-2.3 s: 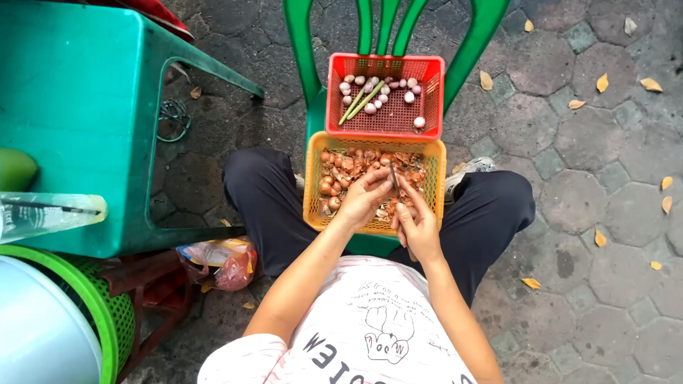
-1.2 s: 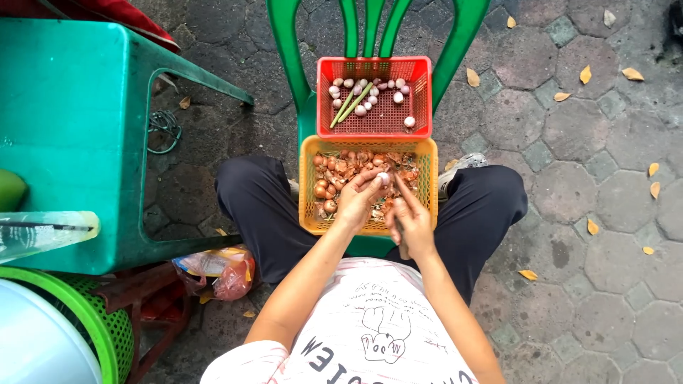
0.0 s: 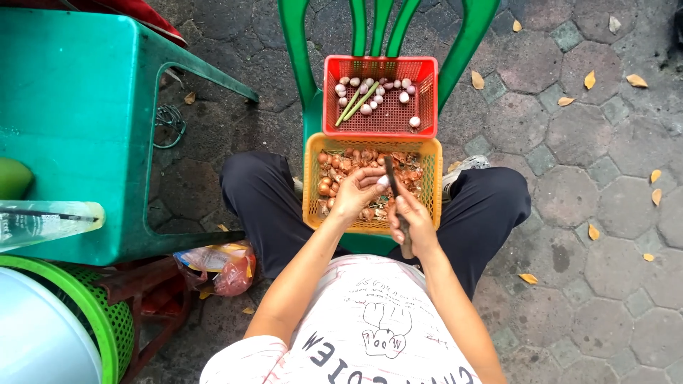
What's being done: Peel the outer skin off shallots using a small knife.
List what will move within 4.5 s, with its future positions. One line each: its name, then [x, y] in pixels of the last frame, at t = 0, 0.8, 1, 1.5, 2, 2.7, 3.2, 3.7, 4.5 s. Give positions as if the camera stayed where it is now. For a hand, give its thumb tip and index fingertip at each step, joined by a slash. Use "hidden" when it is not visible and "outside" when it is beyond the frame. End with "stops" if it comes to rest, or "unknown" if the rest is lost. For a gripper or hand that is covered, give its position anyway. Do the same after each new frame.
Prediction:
small dark-bladed knife: [398, 207] [410, 215] [391, 211] [392, 203] [386, 207] [412, 205] [401, 208] [400, 201] [380, 189]
small purple shallot: [384, 181] [366, 200] [363, 200] [370, 180] [360, 180] [364, 78] [411, 85] stops
left hand: [383, 186]/[383, 172] [381, 182]/[385, 170] [381, 185]/[379, 168] [374, 179]/[381, 171] [375, 183]/[374, 163] [367, 148]/[371, 139] [377, 176]/[374, 167] [365, 179]/[370, 175] [370, 171]/[369, 170]
right hand: [399, 199]/[393, 176] [407, 197]/[406, 176] [393, 197]/[388, 177] [392, 196]/[386, 173] [383, 199]/[380, 173] [413, 196]/[406, 190] [397, 192]/[394, 200] [387, 194]/[385, 196] [376, 197]/[383, 164]

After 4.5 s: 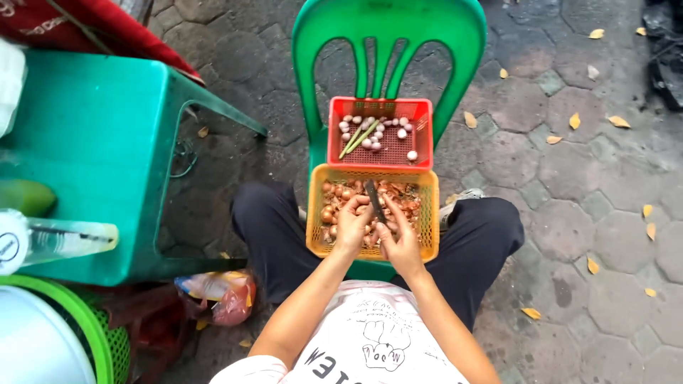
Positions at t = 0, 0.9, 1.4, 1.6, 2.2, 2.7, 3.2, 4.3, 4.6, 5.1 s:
small dark-bladed knife: [381, 220] [394, 222] [393, 229] [392, 236] [392, 222] [391, 238] [396, 237] [395, 228] stops
tiny pale shallot: [368, 208] [383, 203] [377, 207] [381, 200] [383, 208] [379, 201] [381, 200] stops
left hand: [371, 204]/[371, 203] [379, 202]/[381, 195] [376, 210]/[375, 207] [380, 205]/[383, 198] [383, 208]/[382, 205] [378, 205]/[379, 199] [380, 204]/[381, 199] stops
right hand: [377, 227]/[384, 197] [397, 218]/[388, 207] [393, 226]/[386, 208] [391, 225]/[390, 201] [388, 221]/[389, 207] [389, 227]/[388, 204] [394, 225]/[391, 202] stops

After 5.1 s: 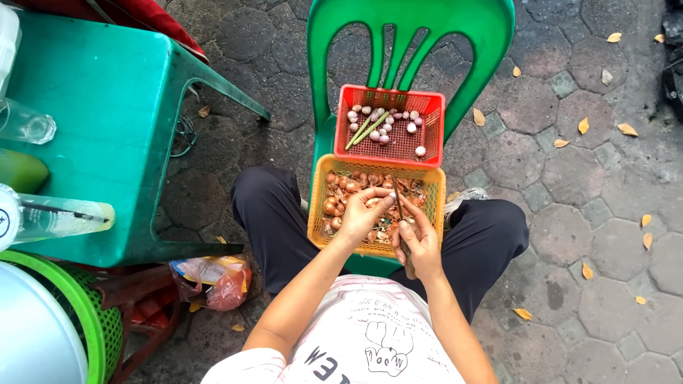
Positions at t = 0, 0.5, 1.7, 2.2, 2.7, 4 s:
small dark-bladed knife: [402, 227] [412, 230] [404, 224] [409, 227] [401, 227] [414, 215]
tiny pale shallot: [392, 194] [395, 196] [393, 194] [394, 194] [385, 196] [410, 122]
right hand: [402, 224]/[399, 199] [411, 221]/[408, 198] [404, 218]/[401, 195] [411, 218]/[410, 194] [403, 219]/[394, 199] [411, 202]/[404, 210]

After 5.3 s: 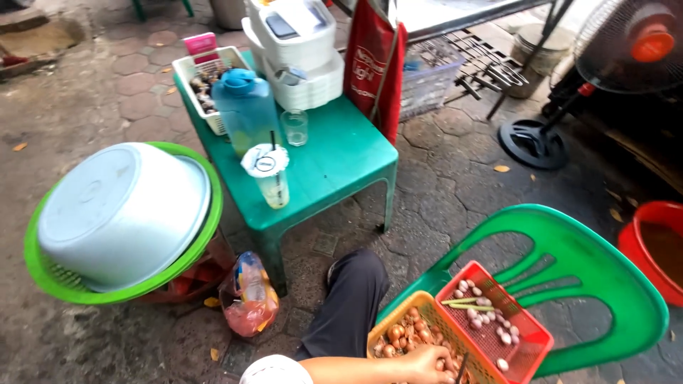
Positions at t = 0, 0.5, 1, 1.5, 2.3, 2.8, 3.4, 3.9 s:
round pinkish shallot: [449, 368] [458, 369] [450, 374] [453, 369] [469, 380] stops
left hand: [452, 381]/[446, 373] [461, 381]/[460, 376] outside/[451, 374] [459, 371]/[461, 366] [467, 377]/[468, 371] stops

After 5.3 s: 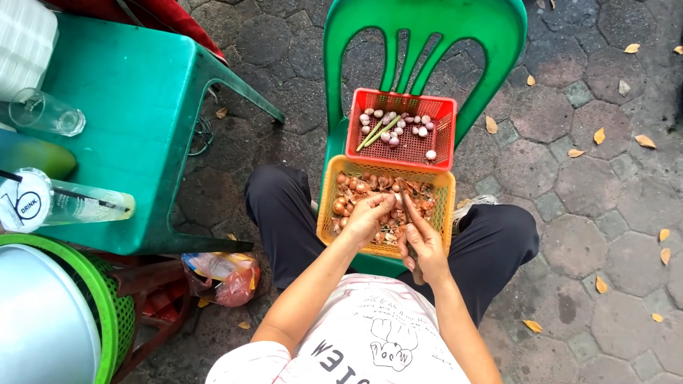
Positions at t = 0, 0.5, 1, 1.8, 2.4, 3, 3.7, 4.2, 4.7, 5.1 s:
small dark-bladed knife: [410, 235] [414, 231] [412, 238] [412, 230] [409, 233] [410, 230] [417, 245] [410, 205] [391, 212] [370, 220]
brown-skinned shallot: hidden hidden hidden hidden hidden hidden hidden [397, 196] [375, 192] [356, 199]
left hand: [391, 197]/[398, 202] [397, 203]/[400, 197] [392, 199]/[396, 197] [393, 205]/[396, 198] [393, 205]/[394, 198] [390, 204]/[393, 197] [375, 173]/[384, 174] [395, 195]/[395, 190] [377, 192]/[375, 183] [360, 201]/[361, 193]
right hand: [410, 224]/[406, 200] [415, 224]/[407, 200] [412, 222]/[411, 197] [412, 223]/[405, 200] [410, 222]/[409, 196] [412, 223]/[404, 201] [418, 224]/[413, 212] [409, 211]/[411, 189] unknown

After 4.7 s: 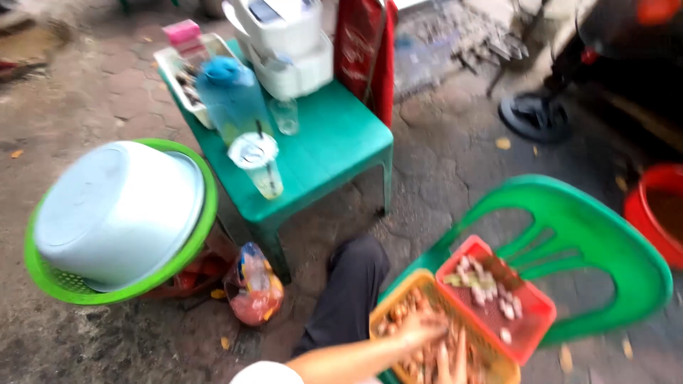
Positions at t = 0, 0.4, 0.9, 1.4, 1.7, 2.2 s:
small dark-bladed knife: [452, 355] [441, 346] [449, 345] [471, 366] [482, 374] [452, 374]
brown-skinned shallot: [440, 326] [434, 319] [439, 322] [457, 342] [454, 340] [449, 332]
left hand: [443, 327]/[445, 319] [438, 323]/[441, 317] [443, 329]/[444, 322] [450, 337]/[461, 334] [454, 338]/[462, 334] [449, 338]/[453, 334]

